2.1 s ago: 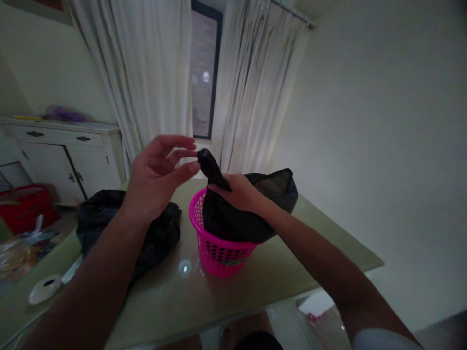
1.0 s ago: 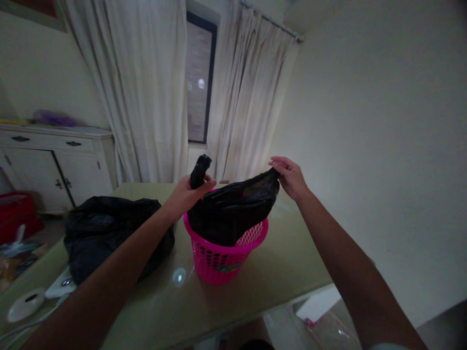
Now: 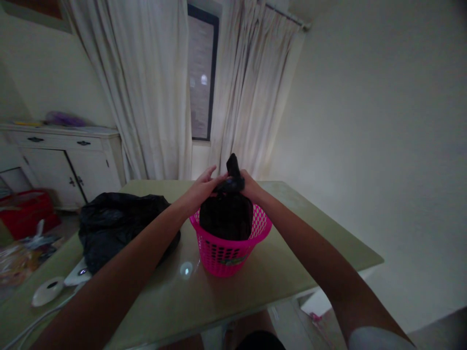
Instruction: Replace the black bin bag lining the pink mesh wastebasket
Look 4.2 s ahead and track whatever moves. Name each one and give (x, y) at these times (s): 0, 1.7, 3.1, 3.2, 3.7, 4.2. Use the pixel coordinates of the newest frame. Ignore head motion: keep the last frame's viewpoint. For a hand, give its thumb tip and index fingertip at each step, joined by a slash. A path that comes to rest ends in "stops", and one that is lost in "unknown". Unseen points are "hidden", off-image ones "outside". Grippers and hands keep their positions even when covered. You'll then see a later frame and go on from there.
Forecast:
black bin bag: (226, 210) (216, 215) (310, 166) (305, 192) (300, 242) (300, 249)
black bin bag: (124, 227) (124, 227) (124, 227) (126, 232) (140, 173) (237, 160)
left hand: (230, 168)/(227, 170) (220, 185)/(219, 189) (164, 254)/(166, 242) (153, 250)/(157, 248) (91, 136)/(137, 141) (233, 154)/(218, 168)
right hand: (223, 179)/(223, 180) (216, 197)/(209, 198) (328, 156)/(333, 146) (325, 187)/(325, 174) (300, 239)/(296, 227) (250, 213)/(246, 194)

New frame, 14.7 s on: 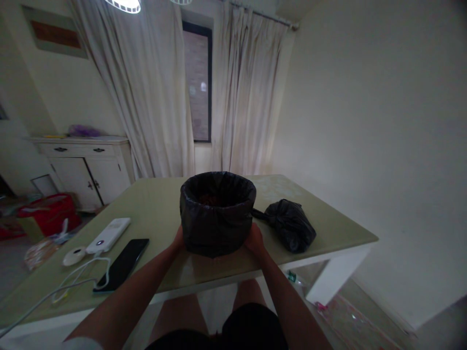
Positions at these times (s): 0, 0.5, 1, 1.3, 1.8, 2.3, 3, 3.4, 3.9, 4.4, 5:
black bin bag: (289, 225) (289, 225) (289, 225) (289, 225) (289, 225) (289, 225) (289, 225) (286, 226) (288, 194) (234, 143) (218, 198)
black bin bag: (217, 212) (218, 212) (217, 202) (217, 200) (220, 211) (214, 182) (148, 144) (155, 188) (139, 198) stops
right hand: (240, 227)/(240, 229) (239, 228)/(239, 228) (254, 213)/(249, 210) (267, 197)/(263, 195) (253, 175)/(254, 178) (211, 119)/(212, 124) (214, 119)/(214, 117) (270, 200)/(273, 199) (294, 182)/(294, 174) (247, 118)/(250, 119) (213, 182)/(209, 181)

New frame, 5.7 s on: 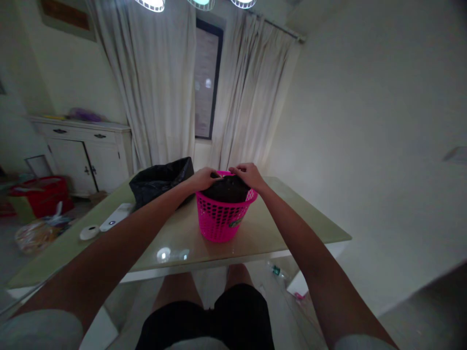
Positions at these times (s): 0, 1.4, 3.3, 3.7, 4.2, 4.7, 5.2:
black bin bag: (225, 192) (225, 193) (218, 203) stops
right hand: (229, 166)/(235, 176) (256, 195)/(253, 192) (244, 221)/(244, 218) stops

